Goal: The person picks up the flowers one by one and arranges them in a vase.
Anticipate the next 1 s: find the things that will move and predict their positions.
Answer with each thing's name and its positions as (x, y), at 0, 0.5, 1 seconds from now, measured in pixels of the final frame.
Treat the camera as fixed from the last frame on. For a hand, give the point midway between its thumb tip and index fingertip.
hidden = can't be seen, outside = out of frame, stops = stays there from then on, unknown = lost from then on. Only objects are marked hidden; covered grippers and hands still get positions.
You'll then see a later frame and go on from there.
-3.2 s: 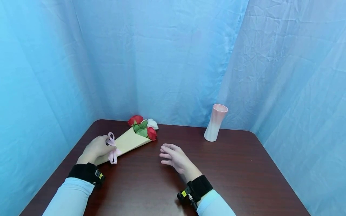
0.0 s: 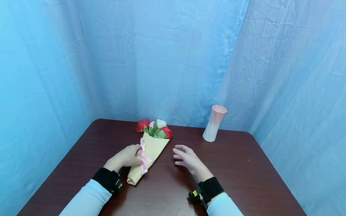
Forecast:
rose bouquet in tan paper: (152, 149) (159, 151) (167, 155)
pink ribbon: (144, 158) (151, 161) (160, 166)
left hand: (143, 154) (150, 157) (158, 161)
right hand: (175, 147) (181, 150) (185, 154)

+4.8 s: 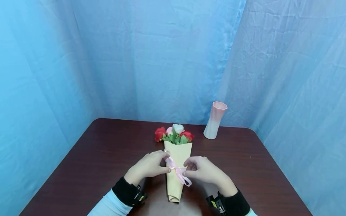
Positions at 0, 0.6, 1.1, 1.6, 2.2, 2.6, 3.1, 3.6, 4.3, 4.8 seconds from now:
right hand: (185, 170) (186, 186) (186, 189) (187, 186) (186, 184) (183, 183) (185, 186) (186, 189) (185, 181) (188, 177)

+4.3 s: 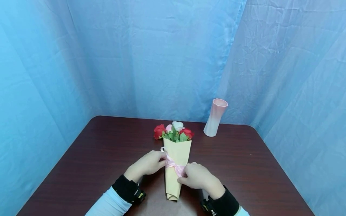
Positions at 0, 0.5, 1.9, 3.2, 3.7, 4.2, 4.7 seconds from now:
right hand: (185, 180) (187, 176) (186, 163) (191, 163) (192, 163) stops

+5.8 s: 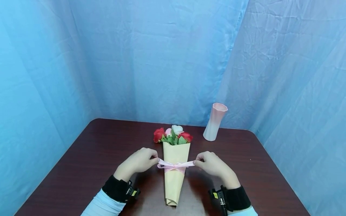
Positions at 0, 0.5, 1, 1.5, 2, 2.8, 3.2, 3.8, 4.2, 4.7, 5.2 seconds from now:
left hand: (159, 162) (158, 161) (157, 160) (156, 160) (154, 160) (153, 160) (152, 159) (150, 157) (147, 154) (142, 150) (135, 147)
right hand: (196, 164) (199, 163) (202, 162) (205, 162) (209, 161) (213, 162) (215, 162) (216, 161) (217, 160) (219, 158) (222, 157)

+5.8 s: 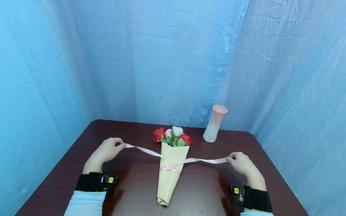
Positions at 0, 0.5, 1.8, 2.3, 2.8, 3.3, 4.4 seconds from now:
left hand: (127, 147) (119, 151) (132, 142) (147, 149) (158, 160) (164, 169) (165, 175)
right hand: (228, 161) (235, 169) (225, 154) (205, 159) (191, 169) (183, 174) (175, 176)

